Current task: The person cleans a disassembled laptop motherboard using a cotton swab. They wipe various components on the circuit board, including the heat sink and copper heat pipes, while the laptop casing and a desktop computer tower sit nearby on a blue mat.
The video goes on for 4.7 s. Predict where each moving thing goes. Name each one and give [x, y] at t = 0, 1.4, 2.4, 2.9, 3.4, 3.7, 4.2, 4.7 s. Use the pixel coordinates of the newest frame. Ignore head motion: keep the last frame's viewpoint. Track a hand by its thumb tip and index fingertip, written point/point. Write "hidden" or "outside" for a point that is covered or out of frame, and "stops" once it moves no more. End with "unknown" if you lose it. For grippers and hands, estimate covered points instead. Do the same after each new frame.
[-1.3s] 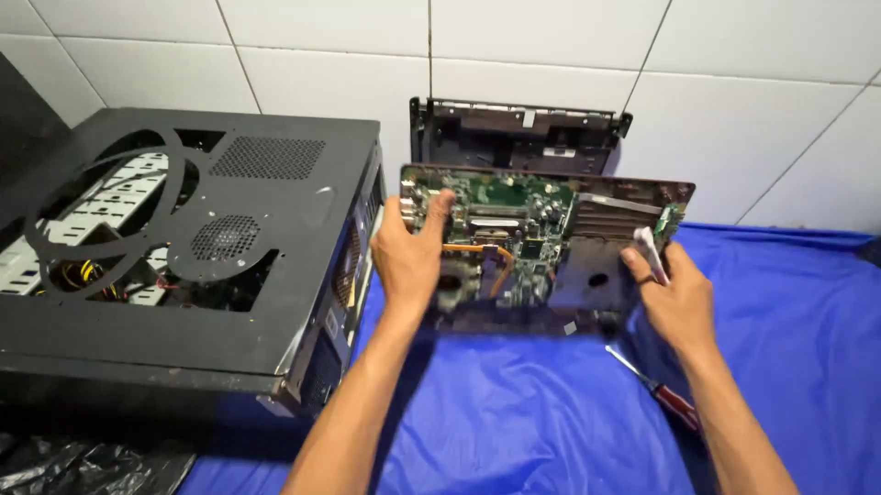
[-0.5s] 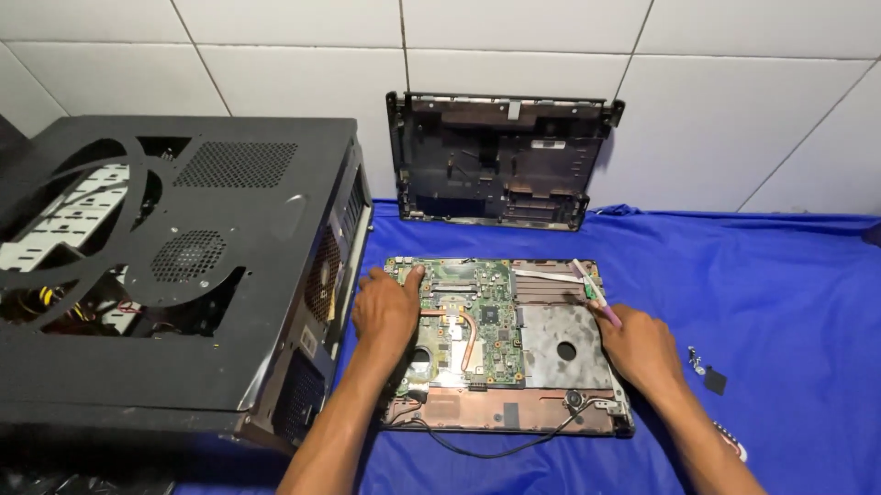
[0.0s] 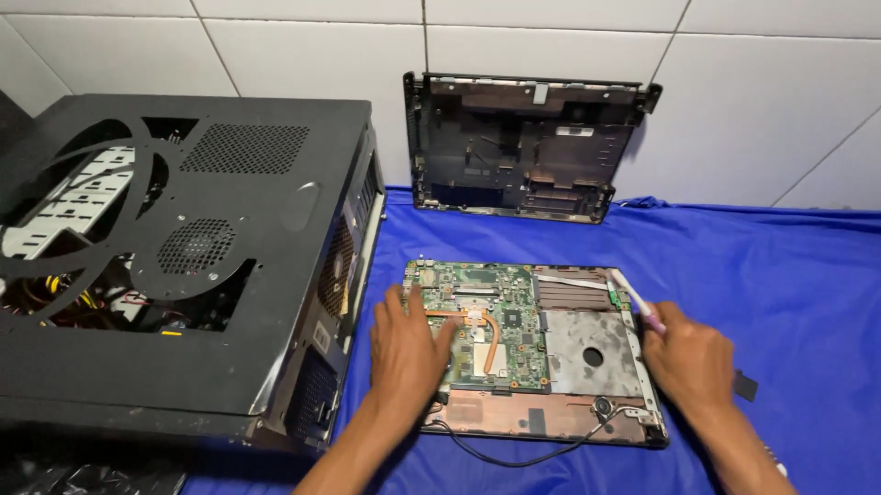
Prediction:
white and pink toothbrush: [640, 302] [586, 354] [578, 357] [586, 353] [576, 354] stops
left hand: [455, 321]/[416, 285] [476, 343]/[473, 311] [466, 335]/[471, 312] stops
right hand: [661, 328]/[658, 321] [597, 350]/[609, 349] [585, 348]/[609, 341] [597, 343]/[618, 337] [585, 342]/[610, 337] [584, 355]/[606, 342] [590, 340]/[618, 338] [590, 340]/[616, 338]

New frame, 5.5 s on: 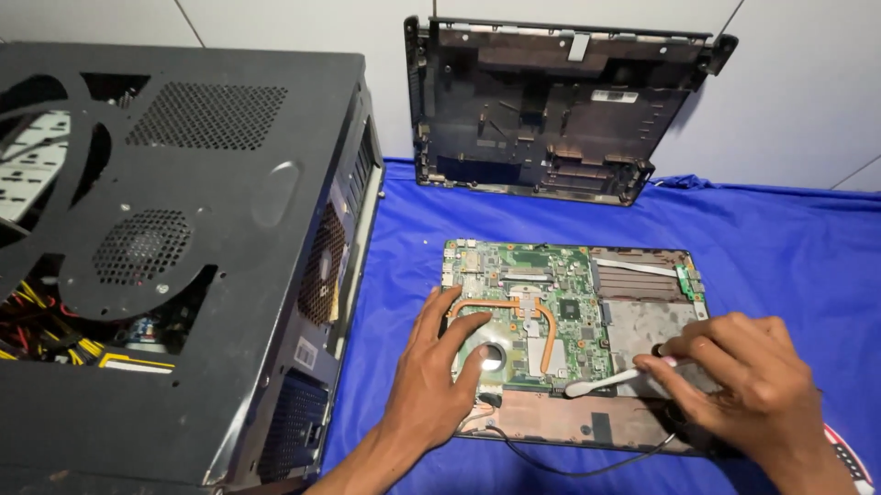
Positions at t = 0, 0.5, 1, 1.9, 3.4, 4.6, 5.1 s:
white and pink toothbrush: [622, 375] [616, 379] [614, 383] [610, 383] [611, 385] [631, 365] [645, 338]
right hand: [641, 359]/[676, 364] [631, 361]/[664, 362] [628, 365]/[659, 367] [623, 366]/[654, 367] [626, 367]/[653, 367] [649, 355]/[687, 354] [665, 333]/[701, 336]

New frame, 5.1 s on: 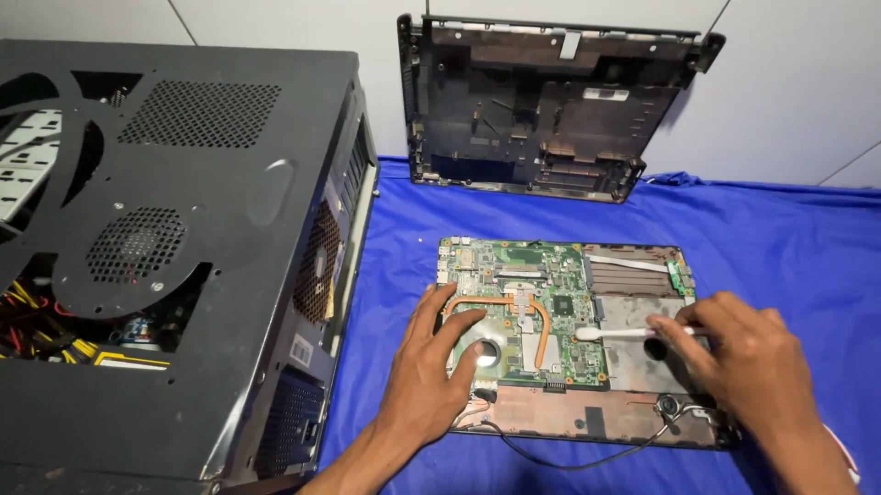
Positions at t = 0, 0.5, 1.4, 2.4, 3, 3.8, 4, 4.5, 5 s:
white and pink toothbrush: [636, 333] [614, 401] [597, 337] [587, 297] [579, 298] [573, 272] [562, 298] [570, 264] [570, 291]
left hand: [475, 345]/[482, 315] [475, 348]/[484, 317] [492, 376]/[486, 319] [486, 374]/[487, 322] stops
right hand: [656, 328]/[690, 331] [615, 437]/[612, 429] [591, 402]/[598, 356] [584, 343]/[587, 311] [588, 344]/[579, 311] [594, 335]/[580, 304] [573, 372]/[568, 331] [584, 332]/[574, 301] [583, 359]/[567, 312]

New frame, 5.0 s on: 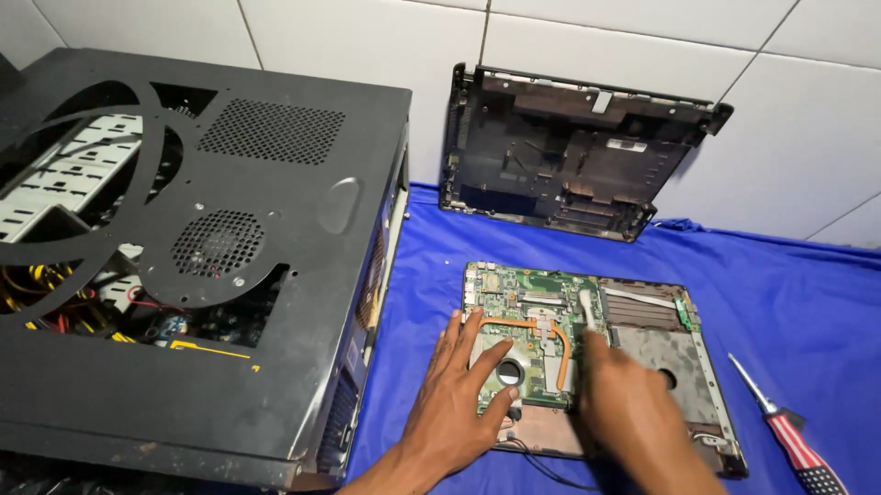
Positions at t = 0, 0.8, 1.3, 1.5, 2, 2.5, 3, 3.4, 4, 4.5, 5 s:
white and pink toothbrush: [591, 318] [622, 296] [620, 309] [625, 306] [623, 316] [644, 360] [641, 375] [613, 394] [621, 394] stops
right hand: [603, 382]/[587, 338] [656, 310]/[645, 303] [665, 320]/[658, 317] [667, 317]/[666, 315] [664, 332]/[663, 324] [672, 341]/[684, 355] [668, 343]/[681, 361] [636, 353]/[655, 370] [649, 346]/[683, 377] [652, 343]/[686, 376] [657, 340]/[689, 376]

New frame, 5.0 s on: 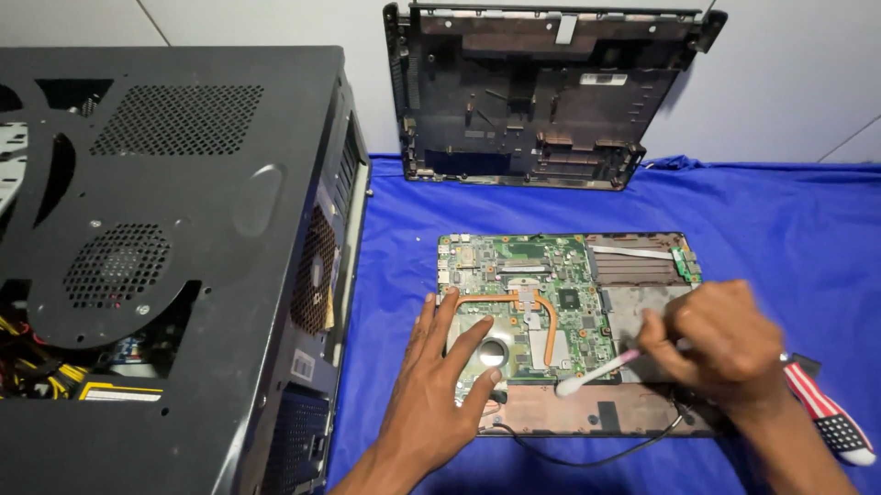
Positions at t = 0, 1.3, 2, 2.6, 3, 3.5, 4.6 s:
white and pink toothbrush: [610, 367] [612, 371] [638, 360] [632, 357] [666, 339] [642, 335] [641, 315]
left hand: [493, 370]/[490, 321] [492, 372]/[490, 321] [490, 373]/[489, 321] [493, 372]/[491, 320] [491, 372]/[491, 321] [491, 373]/[490, 322] [472, 358]/[475, 338]
right hand: [648, 308]/[686, 346] [656, 312]/[685, 352] [685, 295]/[713, 336] [664, 308]/[695, 334] [702, 295]/[723, 312] [680, 290]/[702, 316] [679, 289]/[700, 308]

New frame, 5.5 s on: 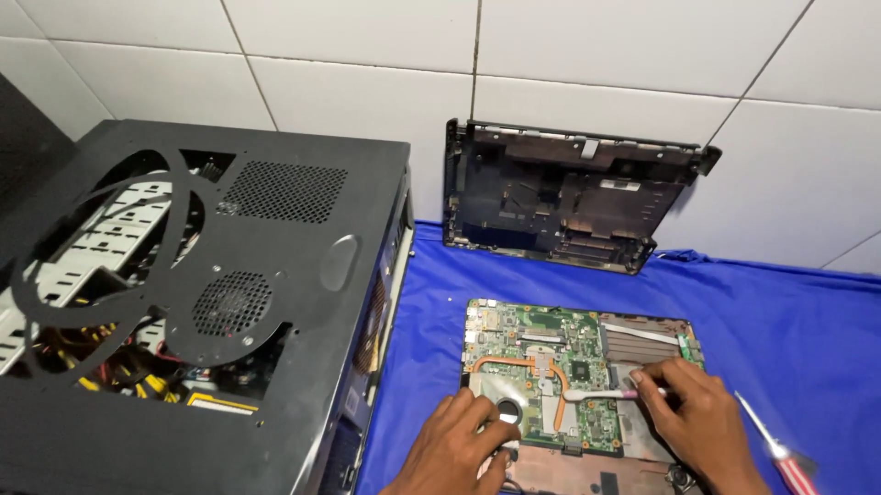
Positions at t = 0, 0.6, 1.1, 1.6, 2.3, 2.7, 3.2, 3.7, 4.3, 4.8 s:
white and pink toothbrush: [614, 395] [616, 393] [612, 394] [612, 393] [614, 393] [616, 399] [620, 400] [613, 398] [618, 405] [603, 445]
left hand: [501, 449]/[514, 435] [513, 428]/[502, 439] [521, 417]/[496, 441] [500, 440]/[502, 434] [514, 447]/[504, 444] [561, 467]/[578, 440] [565, 458]/[589, 447] [554, 455]/[590, 435] [556, 454]/[570, 433] [487, 392]/[484, 356]
right hand: [637, 380]/[648, 387] [643, 374]/[646, 378] [638, 372]/[635, 385] [638, 379]/[642, 379] [641, 378]/[645, 383] [642, 385]/[651, 389] [644, 385]/[650, 388] [644, 384]/[650, 389] [641, 393]/[644, 396] [625, 408]/[651, 427]

